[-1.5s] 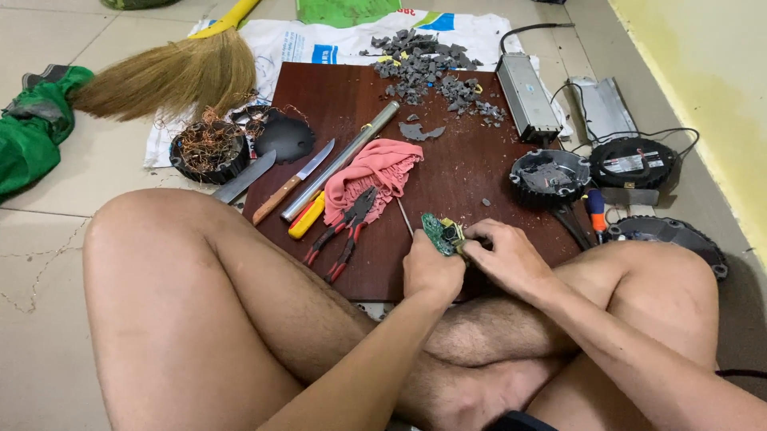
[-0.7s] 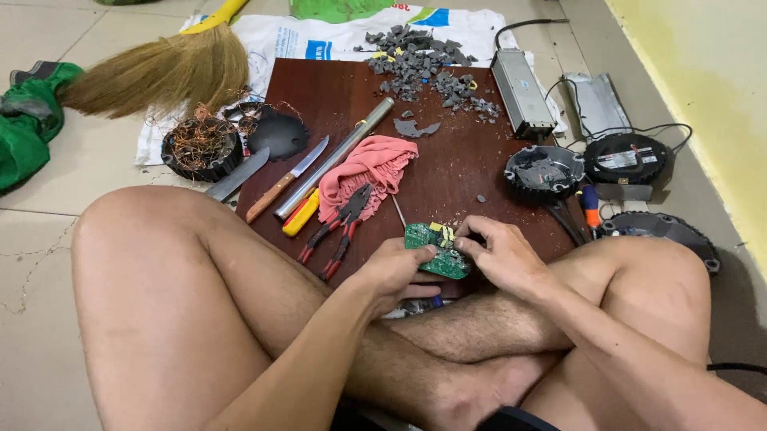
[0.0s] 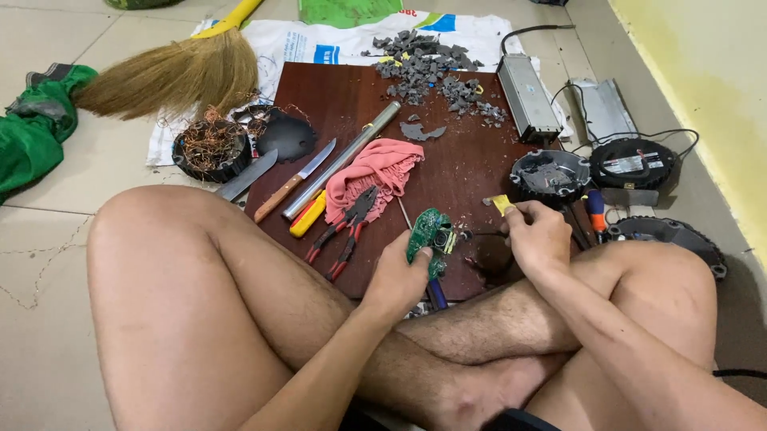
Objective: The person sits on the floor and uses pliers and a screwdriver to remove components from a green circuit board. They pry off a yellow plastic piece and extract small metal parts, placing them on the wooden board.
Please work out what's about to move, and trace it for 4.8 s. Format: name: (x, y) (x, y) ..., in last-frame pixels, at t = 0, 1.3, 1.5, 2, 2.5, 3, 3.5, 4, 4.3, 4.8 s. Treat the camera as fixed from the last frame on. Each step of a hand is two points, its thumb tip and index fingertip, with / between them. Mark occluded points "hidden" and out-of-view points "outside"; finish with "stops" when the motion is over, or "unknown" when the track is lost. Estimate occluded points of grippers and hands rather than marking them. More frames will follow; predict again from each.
green circuit board: (428, 237) (465, 246) (462, 250) (460, 251) (461, 250) (459, 252) (458, 248) stops
blue-handled screwdriver: (422, 260) (416, 245) (403, 250) (434, 282) (438, 279) (447, 289) (445, 286) (445, 284) (444, 275) (442, 278)
yellow square plastic piece: (501, 204) (474, 207) stops
small transformer component: (447, 241) (483, 237) (479, 243) stops
short black cable: (482, 236) (536, 246) stops
left hand: (430, 251)/(435, 245) (426, 292)/(412, 259) (404, 259)/(396, 258) (420, 313)/(422, 307) (432, 309)/(435, 307) (442, 314)/(438, 305) (441, 317)/(443, 305) (441, 320)/(437, 306) (439, 289)/(445, 283) (433, 315)/(434, 298)
right hand: (511, 214)/(507, 213) (482, 253)/(482, 227) (466, 256)/(474, 227) (472, 287)/(476, 231) (475, 285)/(479, 239) (468, 287)/(477, 236) (466, 283)/(483, 248) (467, 283)/(481, 249) (461, 280)/(479, 242) (466, 280)/(485, 246)

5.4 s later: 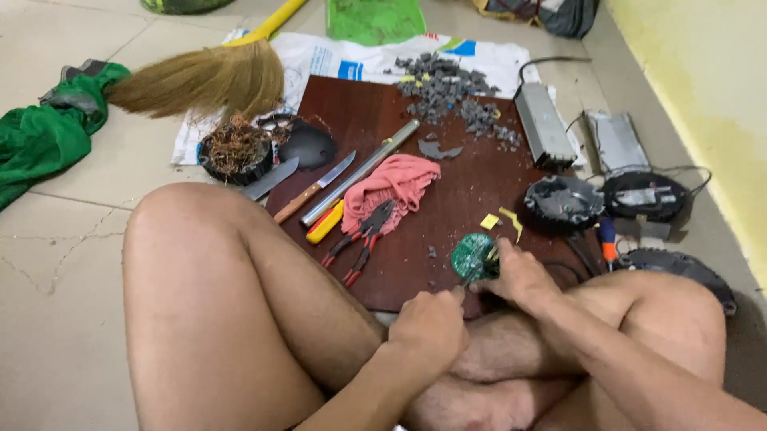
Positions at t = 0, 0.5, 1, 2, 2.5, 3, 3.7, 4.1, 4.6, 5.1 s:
green circuit board: (472, 256) (475, 257) (485, 241) (472, 278) (467, 273) (498, 219) (487, 267) (530, 246) (526, 249) (524, 252)
blue-handled screwdriver: (463, 286) (451, 287) (425, 264) (438, 270) (430, 252) (443, 236) stops
red and black pliers: (364, 237) (364, 237) (364, 237) (364, 237) (364, 237) (364, 237) (364, 237) (370, 226) (425, 252) (462, 263)
small transformer component: (490, 255) (493, 252) (497, 244) (489, 274) (485, 264) (490, 225) (508, 235) (517, 240) (510, 245) (503, 250)
short black cable: (566, 268) hidden hidden hidden hidden (519, 294) hidden hidden hidden hidden
left hand: (449, 321)/(455, 309) (445, 304)/(450, 291) (429, 271)/(429, 261) (433, 283)/(435, 270) (435, 291)/(426, 269) (469, 234)/(465, 233) (453, 253)/(448, 251) (375, 250)/(357, 227) (410, 265)/(405, 258) (452, 287)/(444, 259)
right hand: (480, 290)/(501, 255) (503, 274)/(507, 246) (508, 244)/(508, 240) (515, 254)/(508, 259) (477, 277)/(491, 256) (537, 161)/(487, 192) (477, 222)/(461, 230) (589, 206)/(526, 211) (575, 205)/(524, 212) (556, 203)/(513, 215)

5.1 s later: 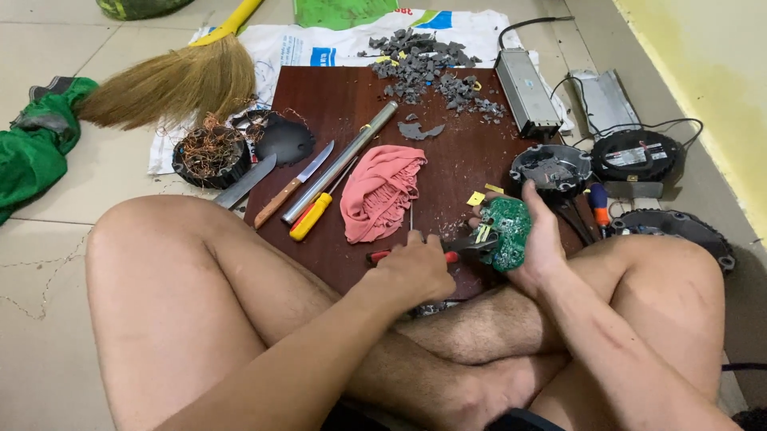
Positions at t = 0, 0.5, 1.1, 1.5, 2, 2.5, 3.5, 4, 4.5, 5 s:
blue-handled screwdriver: (411, 223) (411, 223) (411, 223) (411, 223) (411, 223) (411, 223) (411, 223) (411, 223) (411, 223) (380, 247)
red and black pliers: (441, 251) (458, 254) (456, 258) (453, 261) (437, 267) (424, 263) (407, 236) (355, 219) (333, 237) (333, 237)
small transformer component: (484, 233) (486, 239) (484, 243) (476, 242) (473, 245) (468, 230) (452, 235) (444, 237) (442, 242) (449, 241)
left hand: (434, 277)/(426, 248) (450, 275)/(433, 265) (457, 274)/(434, 271) (457, 278)/(435, 275) (425, 287)/(422, 300) (421, 281)/(427, 290) (404, 259)/(398, 245) (363, 235)/(346, 223) (407, 252)/(390, 238) (391, 249)/(387, 256)
right hand: (533, 179)/(491, 195) (513, 205)/(494, 199) (517, 212)/(495, 210) (492, 206)/(504, 227) (494, 212)/(497, 236) (493, 201)/(492, 228) (482, 227)/(499, 174) (447, 251)/(449, 230) (443, 262)/(454, 238) (455, 243)/(457, 233)

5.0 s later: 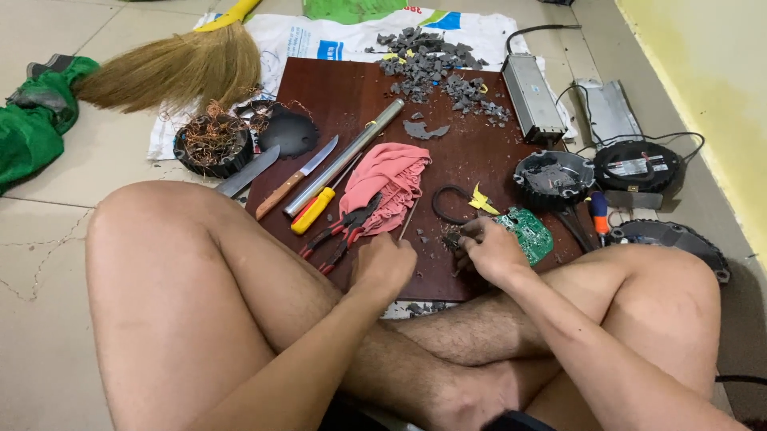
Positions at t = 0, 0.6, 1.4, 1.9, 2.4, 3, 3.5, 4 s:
blue-handled screwdriver: (399, 242) (429, 215) stops
red and black pliers: (342, 231) (341, 230) (408, 224) (439, 231) (440, 237) (440, 244) (446, 244) (438, 198)
small transformer component: (455, 241) (460, 226) (493, 208) (484, 214) (478, 218) (469, 221) (473, 223) (444, 159)
left hand: (401, 246)/(394, 252) (386, 241)/(385, 230) (383, 251)/(390, 232) (416, 261)/(426, 214) (415, 269)/(422, 230) (424, 271)/(419, 251) (432, 269)/(424, 255) (455, 238)/(448, 235)
right hand: (462, 243)/(463, 233) (452, 230)/(455, 231) (510, 204)/(498, 206) (503, 206)/(496, 216) (496, 210)/(491, 220) (489, 214)/(487, 224) (491, 210)/(487, 227) (422, 278)/(423, 235)

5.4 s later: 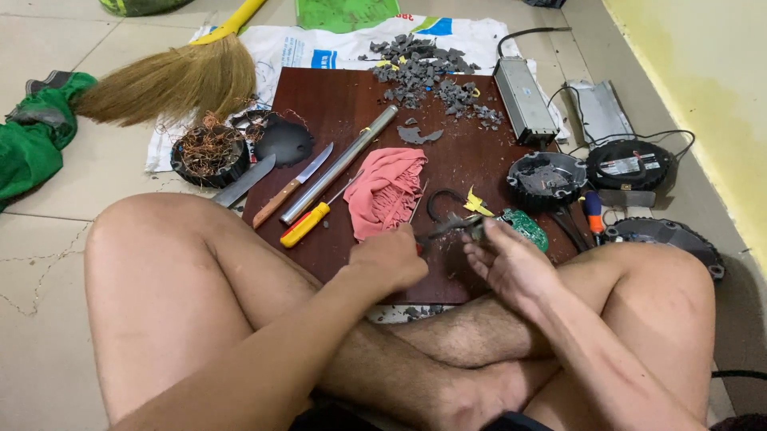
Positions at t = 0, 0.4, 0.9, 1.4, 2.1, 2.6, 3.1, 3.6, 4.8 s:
red and black pliers: (422, 241) (368, 229) (362, 238) stops
small transformer component: (475, 226) (467, 237) (450, 237) (441, 247) (436, 253) (417, 250) (430, 258) stops
left hand: (407, 259)/(400, 245) (387, 228)/(371, 210) (450, 252)/(442, 241) (442, 261)/(431, 244) (438, 265)/(432, 254) (420, 255)/(407, 238) (430, 264)/(425, 247) (438, 261)/(424, 250) (418, 251)/(420, 256)
right hand: (489, 218)/(485, 221) (480, 226)/(484, 235) (453, 229)/(453, 249) (447, 257)/(445, 252) (448, 258)/(450, 253) (470, 221)/(469, 223) (434, 267)/(427, 248) (433, 278)/(434, 251) (429, 274)/(423, 251)

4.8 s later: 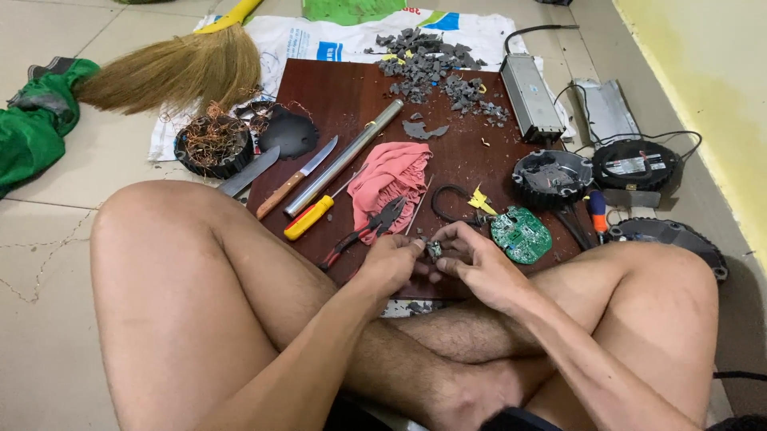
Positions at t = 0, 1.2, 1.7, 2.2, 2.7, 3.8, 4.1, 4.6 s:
blue-handled screwdriver: (407, 230) (407, 230) (407, 230) (402, 237) (398, 237) (346, 176) stops
small transformer component: (435, 249) (454, 256) (447, 247) (445, 245) (439, 244) (442, 245) (442, 245) hidden
orange and blue screwdriver: (598, 214) (598, 214) (598, 214) (598, 214) (598, 214) (595, 203) (594, 201) (439, 250)
left hand: (420, 245)/(421, 250) (374, 228)/(383, 236) (417, 246)/(418, 227) (410, 270)/(382, 247) (398, 253)/(384, 258) (391, 241)/(383, 224) (394, 246)/(389, 231) (448, 222)/(437, 241)
right hand: (431, 268)/(425, 245) (462, 255)/(462, 241) (461, 253)/(452, 230) (448, 253)/(447, 228) (439, 259)/(441, 236) (599, 195)/(601, 197) (575, 213)/(584, 218) (463, 264)/(444, 243)

